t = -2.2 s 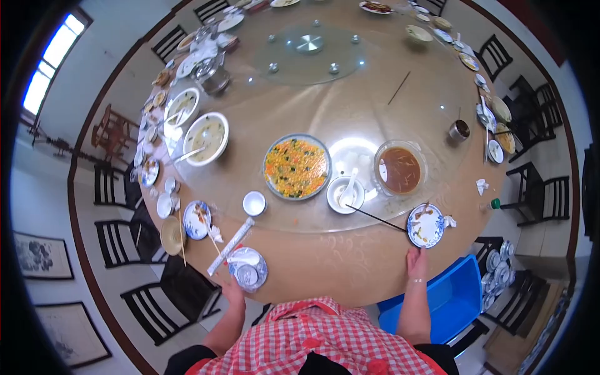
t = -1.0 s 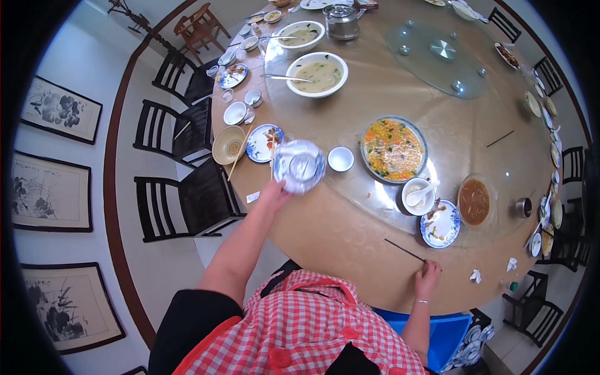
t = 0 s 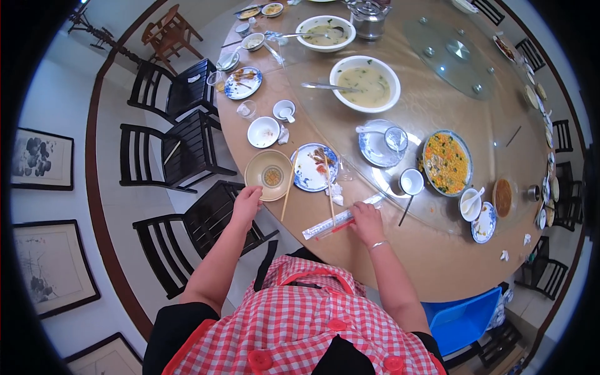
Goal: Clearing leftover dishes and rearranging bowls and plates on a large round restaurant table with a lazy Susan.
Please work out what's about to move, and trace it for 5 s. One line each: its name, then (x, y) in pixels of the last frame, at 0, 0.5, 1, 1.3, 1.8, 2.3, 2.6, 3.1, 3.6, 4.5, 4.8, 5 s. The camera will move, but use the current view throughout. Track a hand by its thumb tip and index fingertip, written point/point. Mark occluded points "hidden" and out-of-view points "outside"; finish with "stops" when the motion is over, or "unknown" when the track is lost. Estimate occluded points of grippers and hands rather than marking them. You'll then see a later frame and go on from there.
white paper chopstick wrapper: (337, 219) (363, 247) stops
empty tan bowl: (268, 175) (267, 176) (262, 165) (256, 103) (294, 75) (303, 64) stops
blue-and-white plate with red scraps: (314, 167) (314, 167) (316, 170) (314, 180) (330, 156) (332, 124) (332, 124) (332, 124) (337, 124) (354, 103) stops
pair of light wooden chopsticks: (290, 185) (290, 185) (290, 185) (290, 185) (290, 185) (290, 185) (259, 178) (352, 210) (408, 148) stops
small empty white bowl: (263, 132) (263, 132) (263, 132) (263, 132) (263, 132) (263, 132) (263, 132) (263, 132) (263, 132) (263, 132) (269, 140) (277, 157)
left hand: (260, 190)/(262, 189) (245, 184)/(242, 183) (244, 173)/(251, 169) (238, 109)/(245, 108) (278, 83)/(282, 84) (279, 72)/(282, 76) (257, 83)/(261, 87) (272, 119)/(276, 123) (326, 143)/(332, 149) (319, 95)/(324, 105) (235, 63)/(241, 72) (230, 52)/(235, 59)
right hand: (354, 221)/(354, 210) (352, 226)/(358, 220) (338, 189)/(340, 192) (335, 199)/(337, 200) (349, 182)/(350, 183) (321, 169)/(330, 167) (274, 200)/(278, 200) (331, 233)/(335, 234) (371, 175)/(385, 177) (299, 159)/(316, 163) (286, 157)/(295, 159) (290, 176)/(296, 177)

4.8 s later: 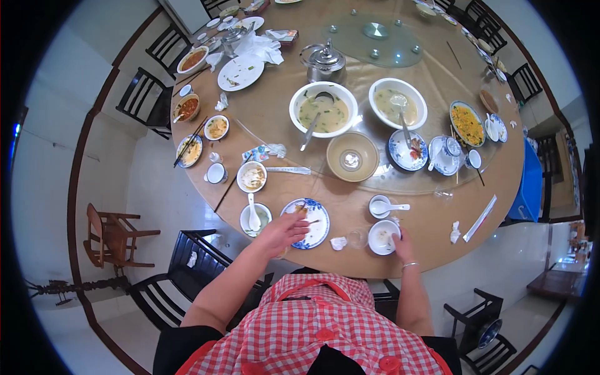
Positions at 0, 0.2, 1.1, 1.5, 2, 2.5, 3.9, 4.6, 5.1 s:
small empty white bowl: (383, 237) (398, 239) (426, 182) stops
white cup with spoon: (380, 206) (380, 206) (375, 212) (292, 180) (268, 121) (263, 122) stops
blue-and-white plate with bones: (307, 223) (307, 223) (307, 223) (307, 223) (305, 226) (303, 184) (288, 152) stops
small bowl with greens and spoon: (255, 219) (255, 219) (255, 219) (255, 219) (255, 219) (255, 219) (261, 219) (295, 213) (387, 182)
left hand: (296, 216)/(304, 218) (264, 211)/(272, 212) (365, 217)/(365, 210) (282, 184)/(286, 181) (267, 127)/(268, 130) (233, 228)/(232, 229) (193, 260)/(193, 259) (204, 272)/(203, 268) (235, 210)/(237, 209)
right hand: (393, 233)/(396, 227) (405, 239)/(406, 235) (426, 215)/(423, 212) (370, 237)/(375, 226) (326, 218)/(329, 213) (330, 195)/(330, 194) (285, 214)/(285, 210) (322, 218)/(325, 211) (405, 197)/(409, 194)

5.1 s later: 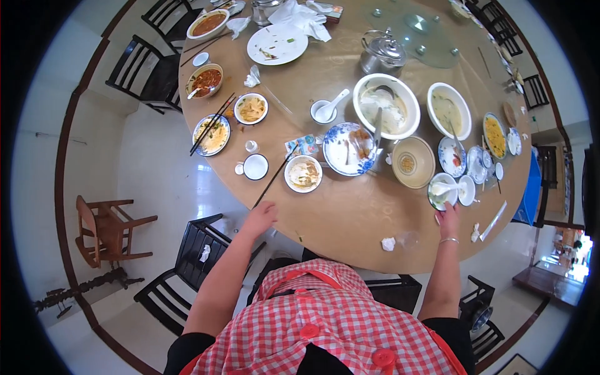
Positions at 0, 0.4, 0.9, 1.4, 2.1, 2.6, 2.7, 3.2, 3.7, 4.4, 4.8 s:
small bowl with greens and spoon: (442, 191) (441, 180) stops
small white bowl with brown scraps: (303, 173) (301, 176) (277, 108) (331, 73) stops
clear drinking glass: (408, 241) (408, 241) (407, 241) (356, 192) (335, 50) stops
small bowl of yellow food: (250, 109) (250, 109) (250, 109) (250, 109) (250, 109) (258, 106) (260, 96) (292, 68) stops
white teacup with dark rim: (255, 167) (255, 167) (255, 167) (255, 167) (255, 167) (286, 157) (293, 136) (316, 94) stops
tiny white liquor cup: (239, 169) (239, 169) (239, 169) (239, 169) (239, 169) (239, 169) (239, 169) (239, 169) (243, 176) (282, 184) (288, 183)
single black chopstick: (276, 175) (276, 175) (276, 175) (276, 175) (276, 175) (276, 175) (276, 175) (276, 175) (276, 175) (276, 175) (290, 184)
left hand: (276, 208)/(275, 205) (292, 187)/(293, 185) (264, 122)/(267, 124) (284, 94)/(288, 101) (216, 113)/(221, 120) (248, 115)/(250, 124) (249, 106)/(249, 114) (284, 67)/(284, 80) (200, 88)/(200, 97) (197, 137)/(198, 142) (210, 139)/(215, 140)
right hand: (447, 202)/(449, 198) (442, 190)/(437, 190) (411, 247)/(424, 231) (349, 201)/(373, 181) (276, 169)/(286, 167) (292, 167)/(297, 165) (297, 149)/(304, 146) (322, 109)/(317, 113) (245, 177)/(254, 177) (283, 182)/(286, 181) (276, 208)/(280, 211)

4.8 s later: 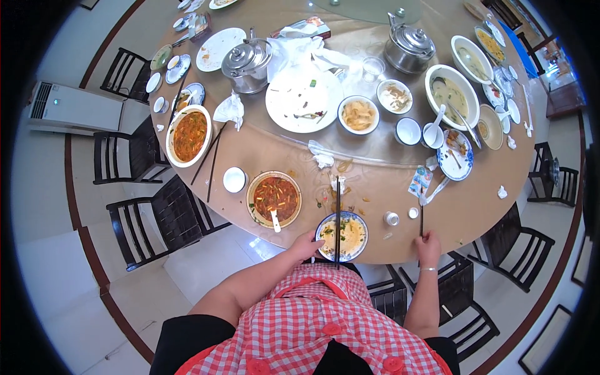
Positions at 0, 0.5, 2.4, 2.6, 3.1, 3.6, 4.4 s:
single black chopstick: (422, 214) hidden (302, 191) (301, 188) (313, 173) (298, 157) (298, 123)
blue-and-white plate of yellow food: (340, 236) (336, 193) (260, 80) stops
pair of black chopsticks: (337, 223) (327, 179) (248, 69) stops
tan bowl of red soup with spoon: (274, 199) (274, 199) (276, 202) (274, 200) (275, 167) (271, 129) (277, 96)
steel kettle: (247, 66) (247, 66) (247, 66) (247, 66) (252, 45) (263, 32) (263, 32)
left hand: (325, 241)/(327, 237) (311, 201)/(314, 198) (255, 126)/(258, 131) (248, 125)/(250, 132) (241, 47)/(255, 57) (254, 124)/(257, 130) (169, 103)/(177, 103)
right hand: (423, 238)/(427, 238) (410, 220)/(421, 210) (305, 217)/(310, 214) (303, 212)/(305, 207) (307, 191)/(310, 188) (300, 163)/(303, 162) (303, 126)/(306, 130)

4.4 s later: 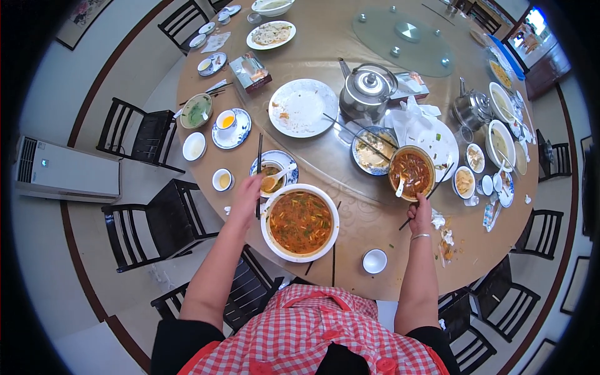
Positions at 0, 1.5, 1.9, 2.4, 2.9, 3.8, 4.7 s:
single black chopstick: (427, 196) (438, 214) (438, 220) (380, 246) (386, 232) (344, 236) (337, 228)
tan bowl of red soup with spoon: (412, 173) (422, 192) (422, 186) stops
large white bowl of red soup: (300, 222) (300, 223) (299, 222) (292, 176) (292, 101) (304, 98) (304, 98)
empty white teacup: (374, 262) (374, 262) (374, 262) (373, 261) (370, 247) (334, 152) (334, 152)
pair of black chopsticks: (326, 263) (326, 263) (326, 263) (326, 263) (326, 263) (326, 263) (332, 228)
pair of black chopsticks: (259, 169) (259, 169) (259, 169) (259, 169) (259, 169) (259, 169) (248, 181)
left hand: (259, 180)/(264, 178) (283, 249)/(278, 236) (281, 250)/(277, 237) (264, 202)/(263, 188) (269, 118)/(273, 112) (256, 176)/(248, 174) (248, 207)/(253, 206)
right hand: (418, 193)/(420, 197) (429, 211)/(430, 214) (433, 216)/(429, 218) (378, 265)/(383, 258) (378, 252)/(381, 246) (327, 255)/(347, 249) (331, 251)/(339, 250)

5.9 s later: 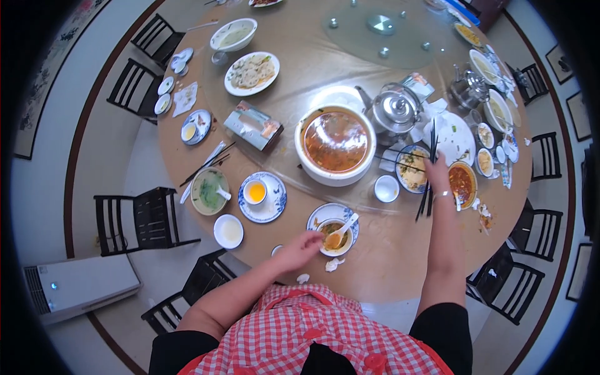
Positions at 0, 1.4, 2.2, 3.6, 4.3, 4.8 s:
single black chopstick: (429, 173) (407, 161) stops
pair of black chopsticks: (429, 173) (407, 161) stops
pair of black chopsticks: (431, 169) (407, 161) stops
tissue box: (253, 127) (246, 127) (294, 83) stops
blue-and-white plate with soup bowl and spoon: (333, 231) (335, 236) (268, 164) (283, 120) stops
blue-and-white plate with cup of pale tea: (196, 127) (196, 127) (196, 127) (231, 112) (231, 123) (236, 112)
small teacup of tea: (277, 250) (277, 250) (277, 250) (301, 268) (305, 177) (305, 154)
left hand: (322, 246)/(324, 238) (233, 151)/(236, 131) (209, 129)/(213, 130) (223, 126)/(226, 123) (223, 137)/(226, 135) (230, 125)/(234, 130)
right hand: (427, 159)/(437, 154) (355, 252)/(356, 249) (291, 173)/(291, 172) (303, 269)/(310, 268) (305, 178)/(309, 179) (299, 210)/(305, 211)

